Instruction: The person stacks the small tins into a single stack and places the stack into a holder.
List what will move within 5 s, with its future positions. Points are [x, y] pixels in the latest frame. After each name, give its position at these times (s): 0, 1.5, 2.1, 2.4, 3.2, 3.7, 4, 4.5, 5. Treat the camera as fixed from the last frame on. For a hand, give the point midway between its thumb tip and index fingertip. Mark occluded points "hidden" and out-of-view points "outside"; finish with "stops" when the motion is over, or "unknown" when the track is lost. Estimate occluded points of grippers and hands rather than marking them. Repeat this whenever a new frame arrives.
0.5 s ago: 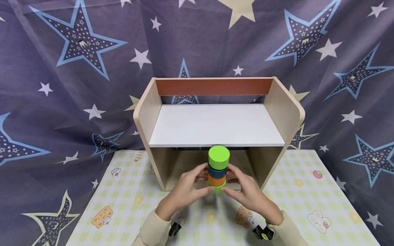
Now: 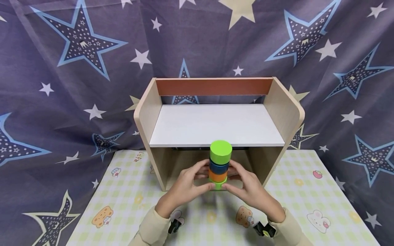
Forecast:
stack of green, blue and orange tins: [219, 165] [220, 150] [220, 143] [220, 138] [221, 127] [221, 123] [221, 121] [220, 118] [220, 116]
left hand: [209, 172] [209, 160] [209, 153] [209, 148] [209, 138] [209, 135] [209, 133] [208, 130] [206, 128]
right hand: [218, 172] [221, 160] [221, 154] [221, 149] [221, 139] [221, 134] [220, 133] [221, 131] [221, 129]

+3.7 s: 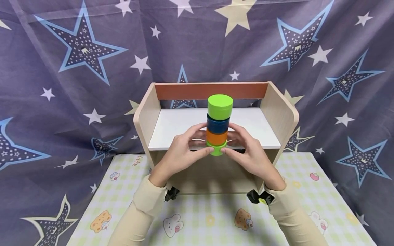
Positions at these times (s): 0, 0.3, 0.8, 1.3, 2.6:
stack of green, blue and orange tins: [218, 125] [218, 123] [217, 121] [217, 118] [214, 108]
left hand: [207, 137] [207, 135] [206, 132] [204, 131] [201, 128]
right hand: [219, 136] [218, 135] [218, 133] [218, 131] [219, 129]

